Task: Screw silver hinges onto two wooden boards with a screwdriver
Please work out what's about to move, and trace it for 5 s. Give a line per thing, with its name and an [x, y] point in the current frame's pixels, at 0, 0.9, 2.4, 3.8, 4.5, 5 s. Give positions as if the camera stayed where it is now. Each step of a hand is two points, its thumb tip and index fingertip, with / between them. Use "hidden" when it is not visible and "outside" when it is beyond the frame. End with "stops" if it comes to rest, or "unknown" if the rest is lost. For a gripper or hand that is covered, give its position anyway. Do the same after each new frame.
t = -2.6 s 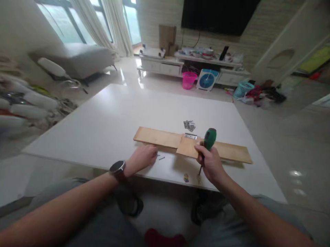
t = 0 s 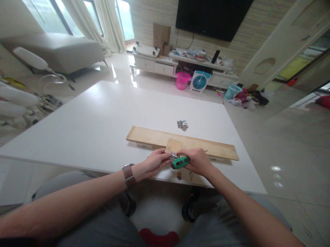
green-handled screwdriver: [183, 161] [186, 153] [201, 140] [202, 128] [198, 129] [196, 130]
left hand: [174, 154]/[173, 155] [171, 152]/[174, 150] [166, 150]/[170, 150] [173, 150]/[175, 152] stops
right hand: [180, 161]/[177, 157] [188, 154]/[182, 152] [192, 142]/[199, 148] [195, 129]/[200, 125] [190, 132]/[194, 125] [191, 135]/[196, 121]

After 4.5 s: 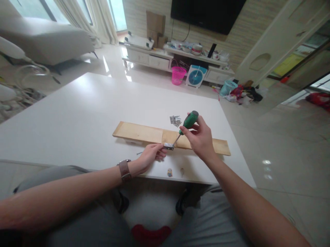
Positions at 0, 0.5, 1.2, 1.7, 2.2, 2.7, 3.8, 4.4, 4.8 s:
left hand: [165, 144]/[166, 151] [165, 145]/[167, 152] [166, 144]/[166, 152] [167, 143]/[166, 151] [165, 140]/[162, 147] [177, 143]/[179, 147] [177, 143]/[177, 145] stops
right hand: [179, 126]/[185, 120] [180, 129]/[186, 115] [179, 130]/[186, 115] [177, 131]/[188, 115] [179, 131]/[188, 115] [179, 132]/[188, 116] [173, 135]/[181, 130] [174, 133]/[182, 124] [174, 132]/[184, 122]

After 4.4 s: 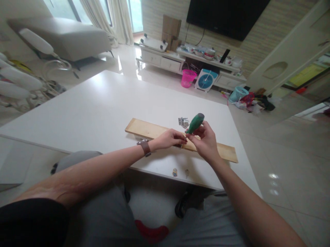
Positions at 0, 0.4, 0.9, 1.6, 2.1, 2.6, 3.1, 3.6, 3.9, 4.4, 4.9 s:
right hand: [184, 133]/[193, 126] [185, 133]/[195, 124] [185, 133]/[193, 122] [185, 132]/[197, 119] [186, 132]/[198, 116] [186, 132]/[198, 118] [186, 132]/[196, 120] [187, 131]/[195, 121] [185, 131]/[197, 119] [184, 132]/[195, 121] [184, 133]/[194, 121]

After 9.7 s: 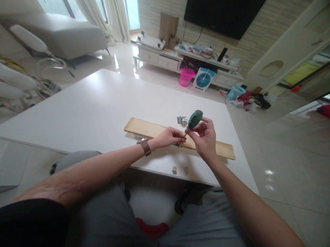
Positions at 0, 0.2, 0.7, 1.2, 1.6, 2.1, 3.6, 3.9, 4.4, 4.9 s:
right hand: [186, 130]/[197, 119] [187, 130]/[196, 118] [186, 131]/[194, 120] [184, 132]/[194, 120] [185, 132]/[194, 122] [186, 131]/[195, 120] [185, 132]/[194, 121] [187, 132]/[194, 122] [185, 132]/[193, 123] [183, 133]/[191, 124]

